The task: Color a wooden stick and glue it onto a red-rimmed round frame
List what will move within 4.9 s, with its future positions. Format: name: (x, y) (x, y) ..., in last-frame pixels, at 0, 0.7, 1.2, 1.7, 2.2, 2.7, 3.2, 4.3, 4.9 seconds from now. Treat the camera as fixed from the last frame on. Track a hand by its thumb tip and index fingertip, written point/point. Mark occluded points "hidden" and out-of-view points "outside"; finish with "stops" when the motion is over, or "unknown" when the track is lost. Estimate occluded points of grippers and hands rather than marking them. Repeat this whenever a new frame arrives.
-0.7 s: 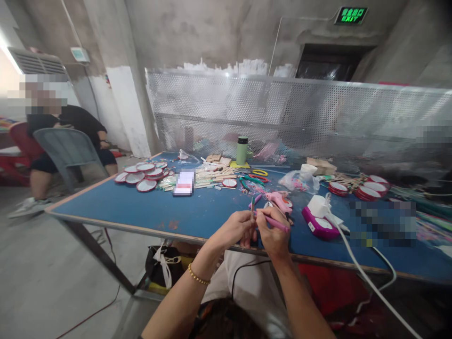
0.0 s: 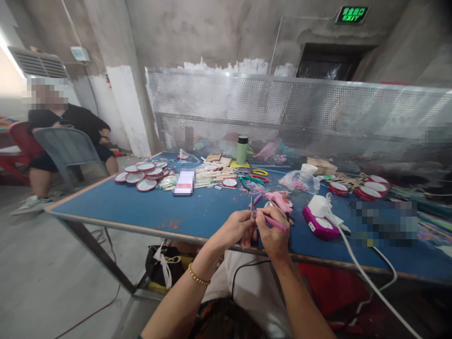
pink marker: (272, 220) (271, 219) (271, 219) (268, 219) (269, 220) (271, 219) (302, 211) (260, 207) (260, 206)
left hand: (262, 219)/(256, 229) (262, 218)/(256, 228) (262, 217)/(256, 228) (260, 219)/(257, 228) (261, 219)/(257, 228) (261, 218)/(257, 228) (251, 209)/(250, 214) (253, 212)/(253, 219) (254, 212)/(254, 220)
right hand: (261, 211)/(257, 217) (262, 211)/(258, 217) (261, 211)/(257, 217) (259, 210)/(256, 217) (261, 211)/(257, 217) (261, 210)/(257, 216) (286, 203)/(285, 203) (269, 199)/(262, 194) (277, 207)/(276, 209)

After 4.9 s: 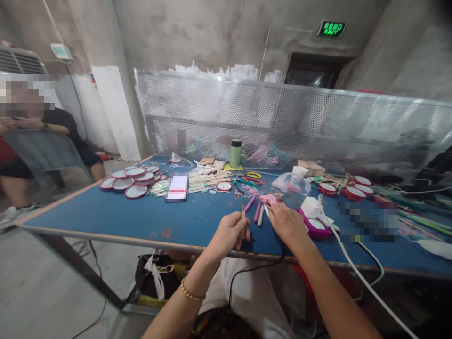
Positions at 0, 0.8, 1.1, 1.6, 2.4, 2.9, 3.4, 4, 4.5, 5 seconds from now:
pale pinkish-white marker: (261, 216) (261, 216) (261, 216) (261, 216) (261, 223) (284, 218) (274, 215) (269, 226) stops
right hand: (271, 210)/(271, 212) (265, 214)/(262, 216) (266, 216)/(261, 217) (269, 200)/(267, 203) (261, 220)/(259, 223) (278, 216)/(279, 216) (267, 211)/(263, 208) (255, 216)/(252, 221) stops

